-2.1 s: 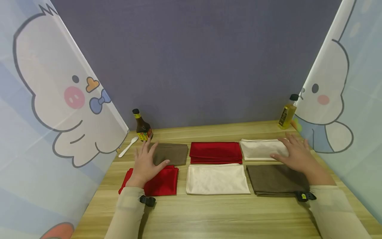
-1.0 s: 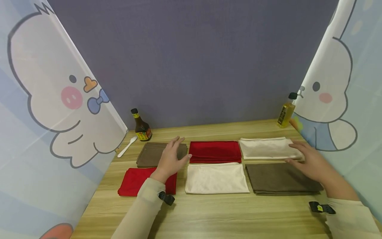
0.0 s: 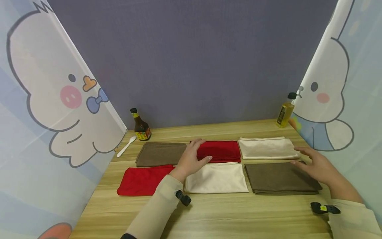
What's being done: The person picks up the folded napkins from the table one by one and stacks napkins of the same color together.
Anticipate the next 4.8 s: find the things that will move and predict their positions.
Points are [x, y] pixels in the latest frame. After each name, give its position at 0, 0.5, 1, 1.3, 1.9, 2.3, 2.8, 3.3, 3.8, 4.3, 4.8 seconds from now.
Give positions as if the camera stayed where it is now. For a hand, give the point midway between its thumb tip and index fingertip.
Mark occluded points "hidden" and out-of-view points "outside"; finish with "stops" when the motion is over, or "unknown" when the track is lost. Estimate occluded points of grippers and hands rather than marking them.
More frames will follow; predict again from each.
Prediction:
left hand: [209, 150] [221, 154] [229, 158] [234, 159] [243, 167] [248, 170] [251, 169] [254, 167] [256, 169] [259, 171] [260, 171]
right hand: [297, 157] [299, 161] [300, 163] [299, 165] [298, 169] [299, 173] [301, 174] [304, 170] [306, 168] [308, 166] [308, 164]

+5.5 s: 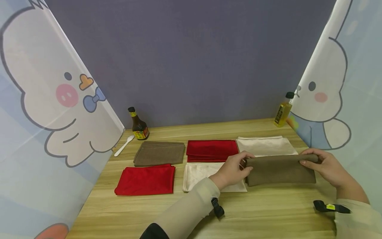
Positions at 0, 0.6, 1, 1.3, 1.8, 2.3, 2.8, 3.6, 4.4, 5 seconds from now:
folded brown napkin: [281, 170] [271, 166] [263, 160] [256, 157] [242, 148] [229, 143] [218, 140] [204, 139] [195, 139] [189, 138]
left hand: [257, 166] [246, 158] [237, 153] [230, 149] [215, 140] [202, 135] [190, 131] [176, 130] [164, 130] [160, 132]
right hand: [306, 162] [298, 159] [291, 155] [285, 151] [271, 141] [257, 134] [245, 129] [229, 129] [217, 127] [210, 128]

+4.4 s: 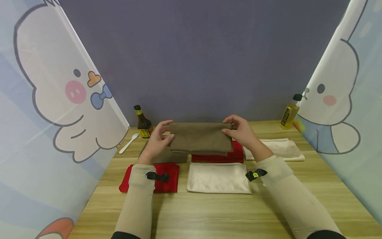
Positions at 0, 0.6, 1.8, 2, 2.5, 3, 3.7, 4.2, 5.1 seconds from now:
folded brown napkin: [201, 138] [194, 138] [183, 137] [182, 137] [178, 137] [173, 139] [168, 145] [165, 147] [165, 150]
left hand: [170, 129] [166, 131] [157, 134] [155, 134] [153, 136] [147, 137] [142, 141] [138, 143] [142, 148]
right hand: [223, 127] [215, 127] [207, 129] [205, 129] [200, 131] [194, 135] [186, 141] [182, 143] [182, 146]

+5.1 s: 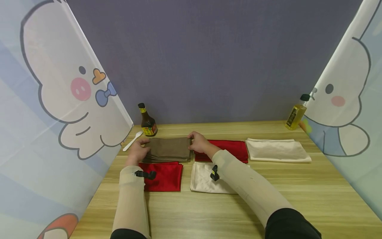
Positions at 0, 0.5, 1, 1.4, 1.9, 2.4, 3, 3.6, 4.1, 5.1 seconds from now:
left hand: [146, 146] [146, 149] [146, 149] [146, 149] [147, 149] [145, 138] [162, 139] [179, 151] [187, 159] [193, 166]
right hand: [186, 145] [186, 145] [187, 146] [187, 146] [187, 146] [191, 143] [208, 143] [229, 152] [240, 161] [246, 162]

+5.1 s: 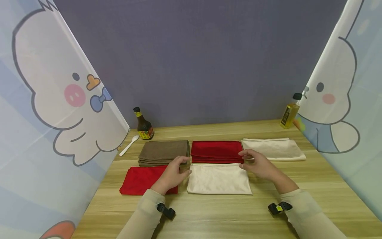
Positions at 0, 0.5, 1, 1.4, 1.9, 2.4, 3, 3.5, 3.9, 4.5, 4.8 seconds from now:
left hand: [190, 168] [190, 170] [192, 171] [193, 173] [194, 176] [195, 176] [196, 177] [195, 174] [196, 174] [195, 171] [194, 168]
right hand: [241, 162] [241, 165] [241, 167] [242, 170] [241, 175] [241, 177] [242, 180] [242, 172] stops

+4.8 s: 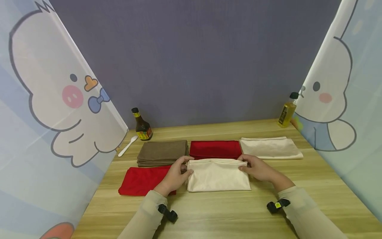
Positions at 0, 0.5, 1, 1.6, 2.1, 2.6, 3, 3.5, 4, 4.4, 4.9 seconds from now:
folded white napkin: [218, 175] [221, 171] [223, 166] [231, 158] [238, 152] [245, 149] [250, 148] [253, 148] [256, 149] stops
left hand: [193, 168] [193, 167] [194, 164] [201, 154] [208, 147] [215, 144] [222, 145] [226, 147] [230, 149] [232, 150] [233, 147]
right hand: [239, 169] [241, 159] [246, 152] [256, 144] [264, 139] [271, 136] [275, 134] [278, 135] [280, 138] [282, 140] [283, 139]

